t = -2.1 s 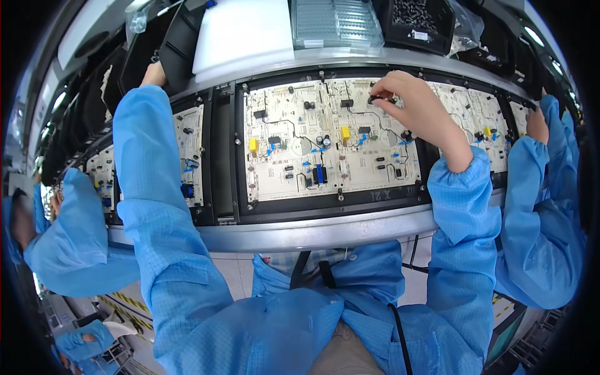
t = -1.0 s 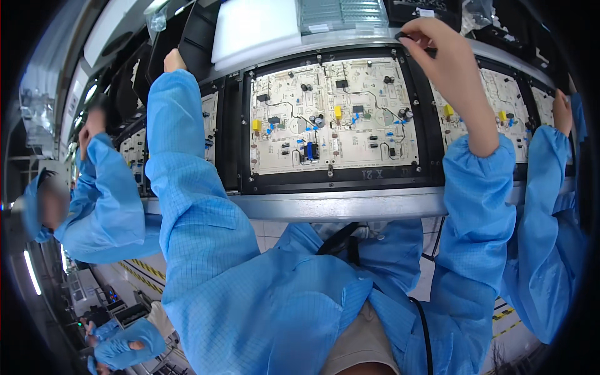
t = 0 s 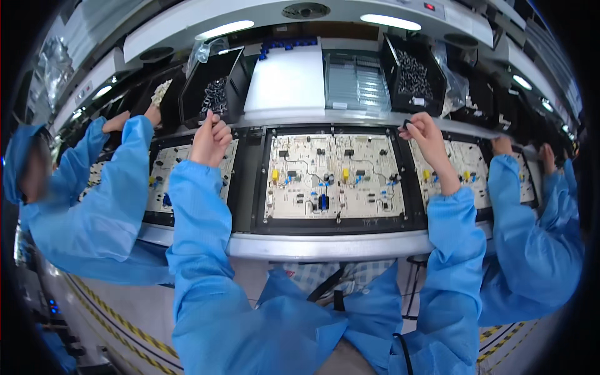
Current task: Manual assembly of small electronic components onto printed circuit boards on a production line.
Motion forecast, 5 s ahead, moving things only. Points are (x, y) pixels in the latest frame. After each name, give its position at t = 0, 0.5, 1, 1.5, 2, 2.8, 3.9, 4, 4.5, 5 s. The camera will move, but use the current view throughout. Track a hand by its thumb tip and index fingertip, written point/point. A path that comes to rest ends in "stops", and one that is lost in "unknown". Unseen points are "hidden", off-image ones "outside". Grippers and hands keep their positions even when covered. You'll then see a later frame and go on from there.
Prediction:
black rectangular component: (407, 124) hidden hidden hidden hidden hidden hidden hidden (414, 134) (417, 147)
blue and black transformer: hidden hidden (295, 39) (307, 96) (385, 166) (387, 193) stops
left hand: (206, 108)/(213, 119) (250, 133)/(256, 129) (291, 161)/(298, 159) (292, 156)/(301, 152) (297, 140)/(306, 135) (280, 136)/(292, 132) (278, 131)/(290, 128) (282, 129)/(291, 124) (270, 127)/(282, 133) (273, 126)/(283, 125)
right hand: (408, 126)/(409, 121) (317, 62)/(321, 66) (286, 40)/(300, 37) (319, 110)/(306, 89) (392, 177)/(389, 153) (397, 203)/(397, 185) (414, 179)/(408, 164) (429, 159)/(418, 149) (415, 140)/(414, 132) (419, 147)/(416, 142)

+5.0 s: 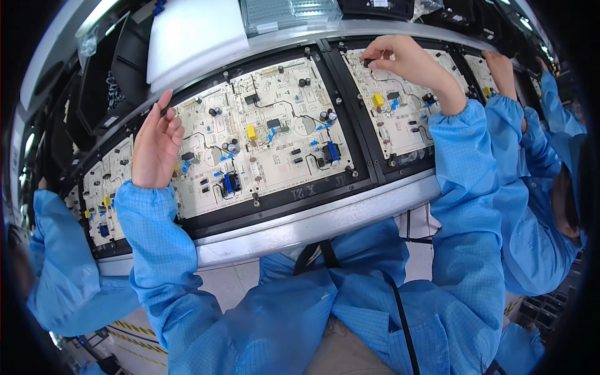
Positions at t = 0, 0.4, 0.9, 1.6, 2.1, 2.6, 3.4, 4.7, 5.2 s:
small dark capacitor: hidden (168, 106) (172, 102) (194, 102) (239, 108) (402, 156) (415, 129) (422, 132) (422, 132)
small black cylindrical capacitor: hidden hidden hidden hidden hidden (414, 15) hidden (394, 47) (400, 54)
left hand: (152, 106)/(170, 94) (159, 109)/(172, 94) (167, 110)/(172, 91) (192, 110)/(200, 92) (241, 123)/(243, 105) (393, 161)/(394, 146) (412, 137)/(407, 125) (230, 21)/(225, 16) (206, 1)/outside
right hand: (373, 62)/(366, 56) (372, 68)/(364, 61) (370, 68)/(364, 55) outside outside (413, 18)/(419, 15) (414, 24)/(418, 21) (395, 43)/(403, 38) (405, 58)/(402, 53)

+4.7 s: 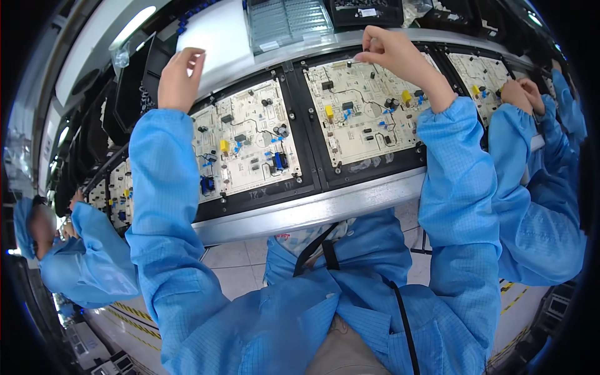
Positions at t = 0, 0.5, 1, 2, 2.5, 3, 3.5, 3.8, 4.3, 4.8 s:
blue and black transformer: hidden hidden (188, 22) (243, 14) (312, 155) (316, 132) (348, 141) (377, 137) (392, 116) (392, 124)
small black cylindrical capacitor: (355, 59) (364, 65) (369, 75) stops
small black cylindrical capacitor: hidden hidden hidden hidden hidden outside (415, 24) (416, 34) hidden hidden
left hand: (211, 57)/(208, 52) (209, 30)/(194, 26) (198, 29)/(186, 23) (234, 3)/(244, 7) (308, 123)/(318, 157) (302, 118)/(338, 136) (346, 158)/(349, 131) (380, 152)/(383, 125) (395, 124)/(392, 108) (395, 124)/(387, 119)
right hand: (360, 55)/(369, 48) (374, 69)/(371, 63) (376, 75)/(371, 70) (376, 79)/(370, 72) (366, 7)/(365, 4) outside (415, 26)/(415, 22) (418, 37)/(419, 32) (426, 39)/(427, 36) (424, 42)/(426, 38)

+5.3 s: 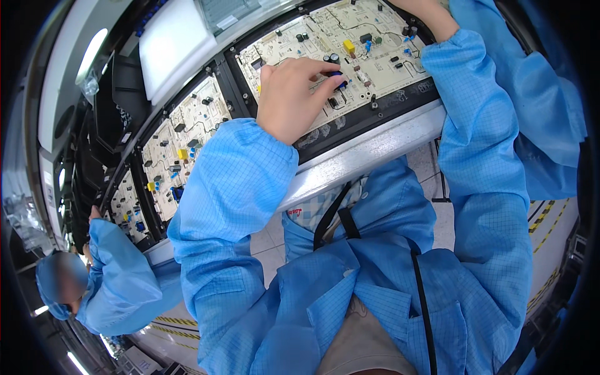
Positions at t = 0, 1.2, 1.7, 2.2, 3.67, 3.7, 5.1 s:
blue and black transformer: (337, 80) (340, 82) (339, 80) (338, 82) (333, 95) stops
small black cylindrical capacitor: hidden hidden hidden hidden (394, 11) (339, 6) hidden
left hand: (339, 81)/(334, 70) (339, 79)/(333, 75) (335, 81)/(329, 74) (334, 84)/(329, 76) (181, 73)/(177, 70) (160, 83)/(158, 80) (158, 77)/(163, 69)
right hand: outside outside outside outside (402, 16)/(400, 11) (389, 14)/(388, 9) outside

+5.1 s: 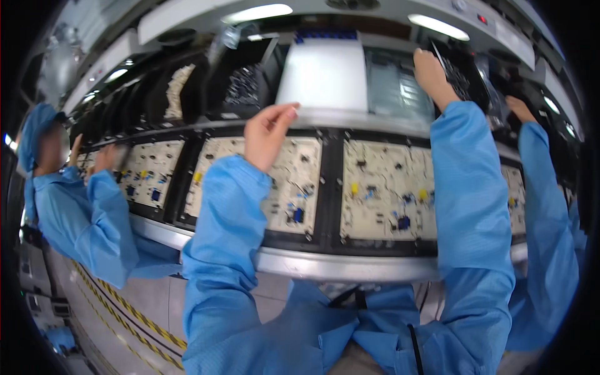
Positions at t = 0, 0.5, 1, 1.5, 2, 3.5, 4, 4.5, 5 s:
small dark capacitor: (295, 108) (362, 144) (358, 157) (360, 153) (368, 161) (439, 225) hidden hidden hidden
small black component: hidden hidden hidden hidden hidden (470, 128) (472, 126) (393, 64) (415, 92)
left hand: (289, 112)/(294, 108) (355, 145)/(359, 142) (356, 152)/(363, 147) (356, 155)/(362, 144) (365, 165)/(368, 153) (439, 230)/(439, 222) (440, 228)/(439, 223) (368, 134)/(358, 129) (280, 113)/(271, 108)
right hand: (415, 64)/(413, 60) (429, 167)/(426, 161) (421, 167)/(417, 160) (445, 113)/(445, 109) (451, 95)/(456, 94) (472, 131)/(474, 132) (472, 128)/(475, 125) (393, 69)/(392, 60) (311, 51)/(315, 37)

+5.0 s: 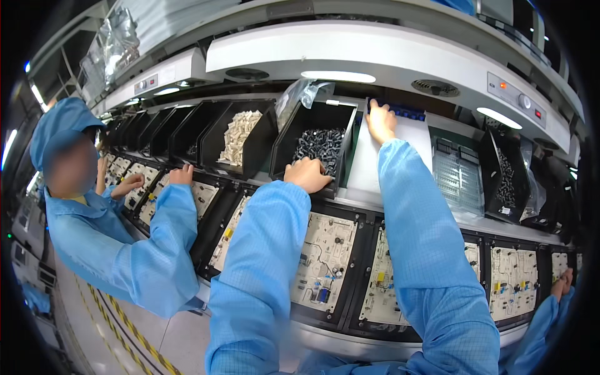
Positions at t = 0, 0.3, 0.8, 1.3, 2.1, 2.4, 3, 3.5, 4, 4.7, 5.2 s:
blue and black transformer: (373, 104) (383, 113) (479, 246) (479, 274) (468, 307) stops
small black component: (462, 184) (471, 208) (483, 254) (489, 275) hidden hidden hidden hidden hidden hidden hidden
small dark capacitor: hidden hidden hidden (307, 152) (361, 164) (379, 177) hidden hidden hidden (434, 225) (429, 231)
small black cylindrical capacitor: hidden hidden hidden hidden hidden hidden hidden hidden hidden (537, 212) (510, 248)
left hand: (330, 179)/(321, 171) (330, 174)/(327, 170) (318, 165)/(313, 162) (304, 155)/(304, 154) (355, 165)/(356, 154) (375, 181)/(370, 166) (403, 220)/(404, 207) (420, 204)/(419, 197) (417, 205)/(416, 191) (433, 228)/(434, 216) (427, 234)/(428, 223)
right hand: (368, 117)/(374, 103) (382, 118)/(387, 110) (469, 251)/(476, 235) (473, 283)/(477, 268) (469, 313)/(470, 298) (468, 313)/(470, 297) (497, 185)/(496, 180) (495, 168)/(497, 168) (502, 173)/(503, 171) (549, 204)/(549, 211) (514, 247)/(518, 247)

